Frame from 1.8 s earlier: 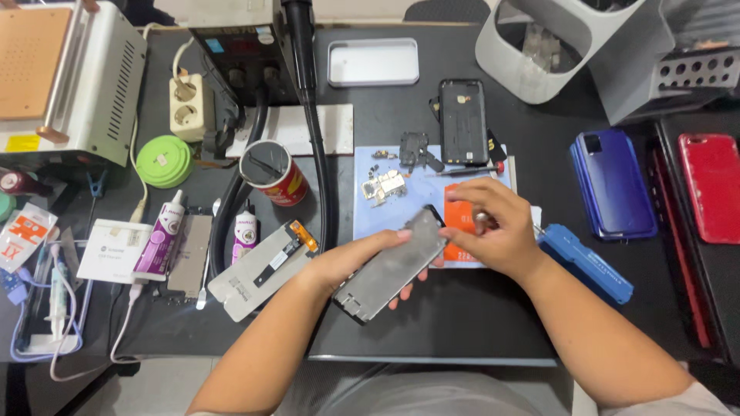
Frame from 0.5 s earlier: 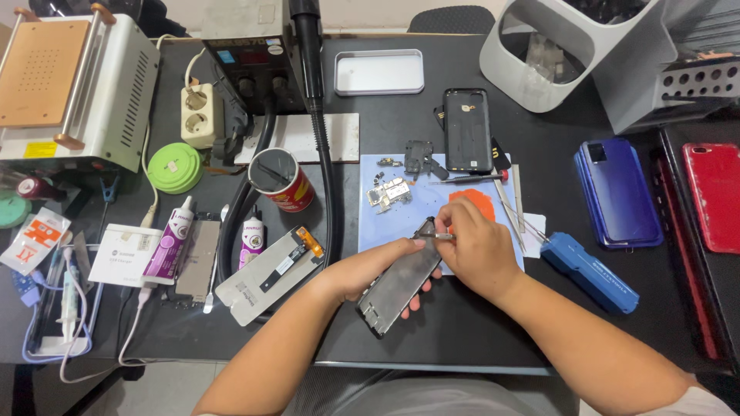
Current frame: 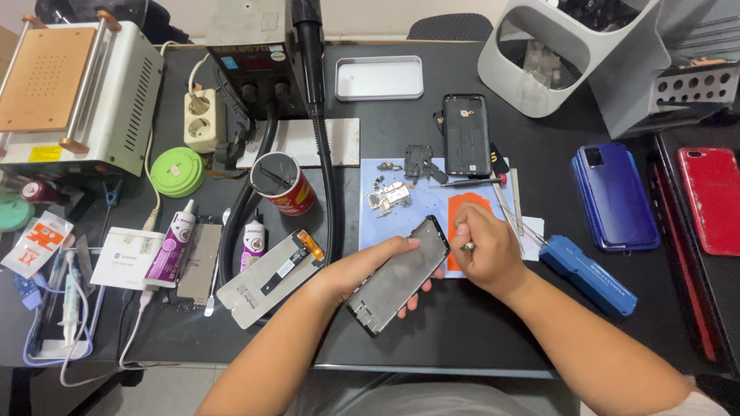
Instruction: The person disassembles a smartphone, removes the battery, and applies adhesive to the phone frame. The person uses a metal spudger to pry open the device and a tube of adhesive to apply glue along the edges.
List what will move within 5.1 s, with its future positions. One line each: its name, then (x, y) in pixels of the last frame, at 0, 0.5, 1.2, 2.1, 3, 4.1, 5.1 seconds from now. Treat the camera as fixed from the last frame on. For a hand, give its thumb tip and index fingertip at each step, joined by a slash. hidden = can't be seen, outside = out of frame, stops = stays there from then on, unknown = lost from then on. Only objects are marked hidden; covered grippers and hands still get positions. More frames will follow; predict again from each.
phone frame with battery: (399, 275) (400, 278) (413, 282) (410, 281) (409, 277) (394, 264) (412, 257)
thin metal spudger: (469, 245) (466, 237) (474, 222) (473, 224) (445, 231) (492, 230) (451, 212)
left hand: (414, 241)/(437, 274) (417, 244)/(440, 275) (429, 251)/(444, 276) (429, 254)/(444, 274) (423, 243)/(443, 267) (393, 220)/(445, 257) (396, 214)/(450, 250)
right hand: (458, 223)/(462, 228) (441, 227)/(441, 221) (447, 223)/(446, 222) (450, 226)/(448, 225) (441, 218)/(447, 211) (470, 207)/(474, 217) (448, 222)/(452, 209)

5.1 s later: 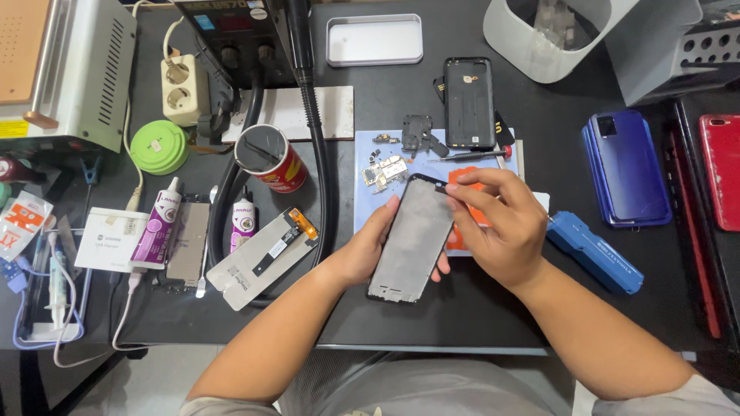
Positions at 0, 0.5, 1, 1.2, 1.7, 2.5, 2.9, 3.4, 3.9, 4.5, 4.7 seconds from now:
phone frame with battery: (412, 238) (416, 243) (419, 247) (420, 249) (356, 192) (347, 193) (435, 185) (463, 170) (456, 172) (399, 203) (440, 177)
thin metal spudger: (453, 190) (453, 188) (444, 188) (441, 188) (435, 189) (443, 192) hidden hidden hidden (475, 215) (475, 215)
purple adhesive tube with white cap: (158, 224) (158, 224) (158, 224) (158, 224) (158, 224) (158, 224) (158, 224) (158, 224) (165, 222) (195, 225) (338, 185)
left hand: (394, 193)/(452, 230) (402, 199)/(458, 237) (404, 204)/(455, 244) (408, 206)/(456, 245) (310, 157)/(378, 143) (300, 163)/(367, 149) (373, 216)/(361, 182) (249, 250)/(230, 229) (174, 237)/(149, 229) (203, 243)/(169, 207) (347, 188)/(338, 144)
right hand: (451, 201)/(455, 187) (450, 198)/(453, 186) (446, 198)/(449, 188) (446, 199)/(449, 189) (449, 204)/(438, 191) (443, 208)/(440, 193) (434, 197)/(426, 168) (459, 183)/(458, 158) (453, 187)/(451, 158) (399, 215)/(397, 177) (438, 185)/(441, 153)

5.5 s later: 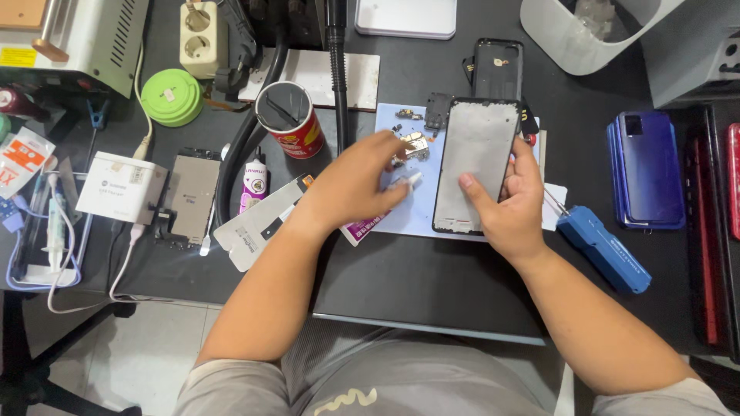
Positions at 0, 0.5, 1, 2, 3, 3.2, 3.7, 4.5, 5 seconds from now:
phone frame with battery: (476, 166) (441, 184) (443, 187) (437, 194) (440, 196) (437, 199) stops
left hand: (408, 186)/(412, 149) (410, 134)/(410, 123) (408, 140)/(409, 124) (424, 145)/(421, 133) (416, 145)/(418, 138) (417, 147)/(417, 140) (426, 146)/(412, 142) (422, 148)/(410, 144) (427, 142)/(409, 143)
right hand: (462, 178)/(490, 132) (436, 196)/(453, 144) (438, 198)/(453, 148) (435, 210)/(443, 160) (435, 212)/(443, 164) (435, 214)/(440, 166) stops

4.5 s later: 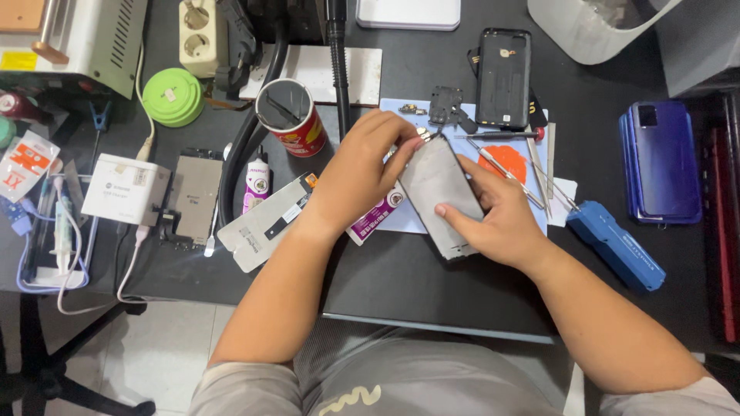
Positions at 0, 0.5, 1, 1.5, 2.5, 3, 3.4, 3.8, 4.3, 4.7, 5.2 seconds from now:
phone frame with battery: (443, 194) (439, 196) (445, 190) (447, 189) (463, 192) (462, 193) (475, 196) (474, 199) (455, 158) (435, 130) (394, 155)
left hand: (424, 142)/(411, 139) (428, 136)/(410, 138) (400, 126)/(398, 122) (402, 126)/(402, 118) (407, 145)/(418, 136) (412, 150)/(417, 142) (416, 155)/(422, 141) (420, 148)/(416, 131) (439, 161)/(448, 144) (417, 139)/(426, 123) (387, 122)/(433, 109)
right hand: (440, 211)/(442, 157) (438, 211)/(440, 157) (445, 204)/(454, 143) (447, 204)/(457, 143) (462, 201)/(458, 147) (464, 220)/(450, 149) (501, 191)/(432, 179) (513, 187)/(435, 178) (462, 184)/(491, 122) (465, 188)/(465, 163) (426, 236)/(442, 200)

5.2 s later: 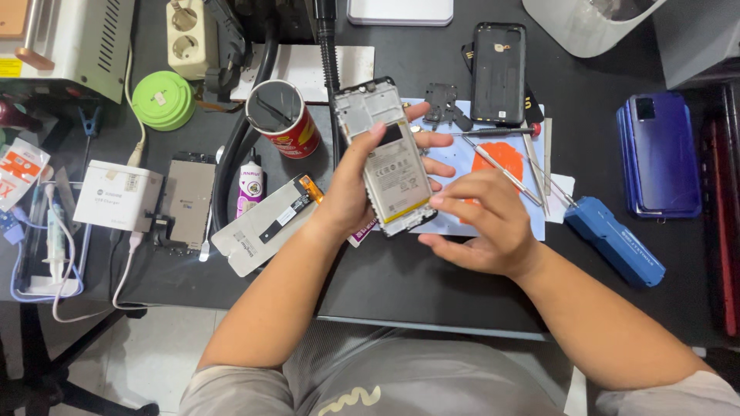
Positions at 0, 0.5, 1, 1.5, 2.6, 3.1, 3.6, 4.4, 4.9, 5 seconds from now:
phone frame with battery: (387, 156) (379, 154) (375, 156) (328, 138) (465, 157) (478, 151) (501, 135) (521, 128) (542, 122) (543, 120)
display panel with orange flex cable: (266, 224) (266, 224) (266, 224) (266, 224) (283, 225) (336, 207) (406, 162) (411, 127) (408, 118) (411, 114)
left hand: (379, 123)/(426, 108) (354, 113)/(422, 103) (368, 120)/(399, 109) (312, 140)/(363, 104) (293, 252)/(271, 203) (345, 235)/(357, 146) (400, 191)/(427, 129) (407, 159)/(431, 99) (404, 153)/(419, 92) (405, 155)/(420, 93)
right hand: (422, 237)/(437, 201) (424, 219)/(430, 211) (431, 209)/(433, 195) (456, 167)/(474, 135) (476, 173)/(495, 123) (489, 167)/(513, 119) (504, 151)/(538, 109) (519, 149)/(559, 114) (535, 147)/(581, 117) (534, 146)/(581, 116)

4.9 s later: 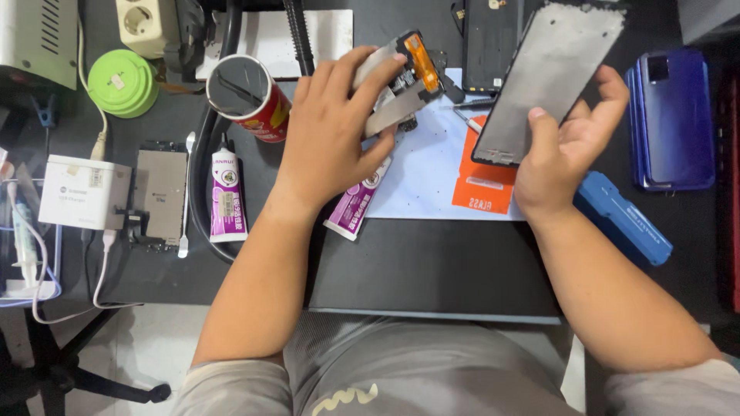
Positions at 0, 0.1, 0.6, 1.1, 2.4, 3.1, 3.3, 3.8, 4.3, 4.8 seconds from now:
phone frame with battery: (546, 86) (548, 83) (535, 86) (538, 92) (513, 95) (402, 171) (398, 165) (413, 182) (414, 182) (412, 173)
display panel with orange flex cable: (382, 92) (384, 88) (388, 100) (413, 102) (407, 131) (339, 112) stops
left hand: (387, 131)/(399, 59) (389, 133)/(400, 60) (390, 138)/(411, 68) (404, 136)/(435, 67) (408, 165)/(433, 99) (352, 105)/(432, 67) (346, 96)/(429, 70) (381, 111)/(460, 102) (428, 139)/(444, 104) (370, 92)/(455, 93)
right hand: (538, 116)/(592, 77) (537, 115)/(592, 76) (528, 114)/(582, 76) (532, 119)/(587, 82) (509, 121)/(559, 67) (442, 205)/(443, 138) (492, 157)/(491, 137) (494, 150)/(496, 132) (421, 211)/(437, 143) (456, 170)/(478, 154)

